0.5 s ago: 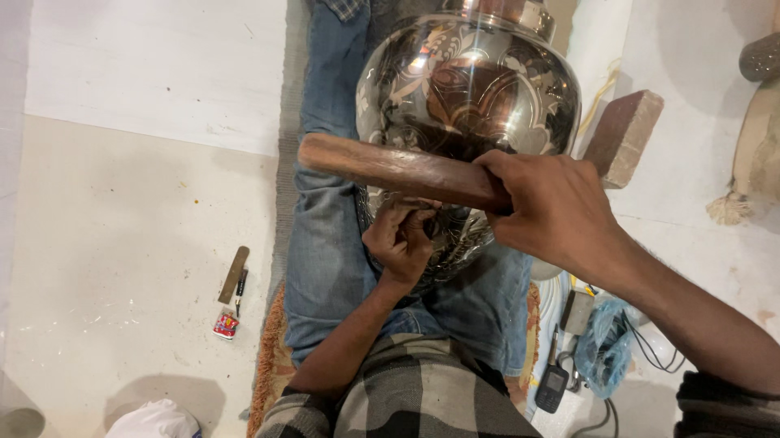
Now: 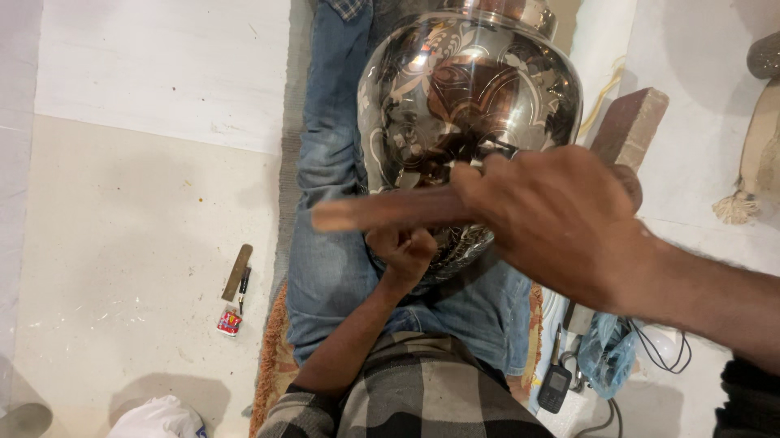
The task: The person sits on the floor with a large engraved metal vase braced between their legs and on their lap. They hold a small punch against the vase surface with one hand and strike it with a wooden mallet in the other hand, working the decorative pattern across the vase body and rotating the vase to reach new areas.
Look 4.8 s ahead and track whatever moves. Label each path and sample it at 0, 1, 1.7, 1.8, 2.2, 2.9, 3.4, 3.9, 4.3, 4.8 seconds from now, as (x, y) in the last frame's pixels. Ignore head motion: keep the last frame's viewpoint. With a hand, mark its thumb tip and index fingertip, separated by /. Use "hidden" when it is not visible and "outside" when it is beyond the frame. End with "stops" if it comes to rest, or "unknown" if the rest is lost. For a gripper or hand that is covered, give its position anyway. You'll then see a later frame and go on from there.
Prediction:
wooden mallet stick: (457, 203) (454, 201) (535, 255) (547, 278) (508, 259) (415, 162) (425, 187) (405, 184) (480, 140) (510, 260)
small metal punch: hidden hidden (480, 224) (478, 232) (432, 180) hidden hidden hidden (435, 200) (483, 218)
left hand: (418, 225)/(415, 202) (417, 209)/(430, 202) (438, 220)/(484, 222) (440, 220)/(492, 227) (426, 188)/(442, 172) (408, 201)/(415, 182) (419, 206)/(423, 194) (412, 204)/(421, 187) (429, 193)/(430, 170) (437, 204)/(489, 213)
right hand: (502, 205)/(500, 181) (538, 236)/(543, 215) (513, 285)/(537, 290) (505, 284)/(513, 292) (474, 283)/(493, 276) (491, 229)/(481, 189) (488, 200)/(487, 182) (482, 208)/(485, 180) (471, 208)/(485, 186) (459, 299)/(470, 291)

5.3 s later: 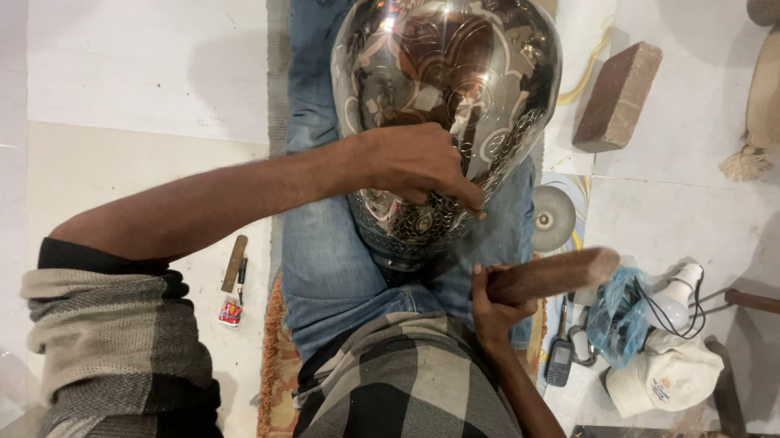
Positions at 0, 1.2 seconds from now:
wooden mallet stick: (548, 276) (468, 147)
small metal punch: (475, 211) (419, 177)
left hand: (437, 191)/(483, 204) (400, 169)/(410, 156)
right hand: (481, 264)/(491, 266) (464, 219)/(481, 198)

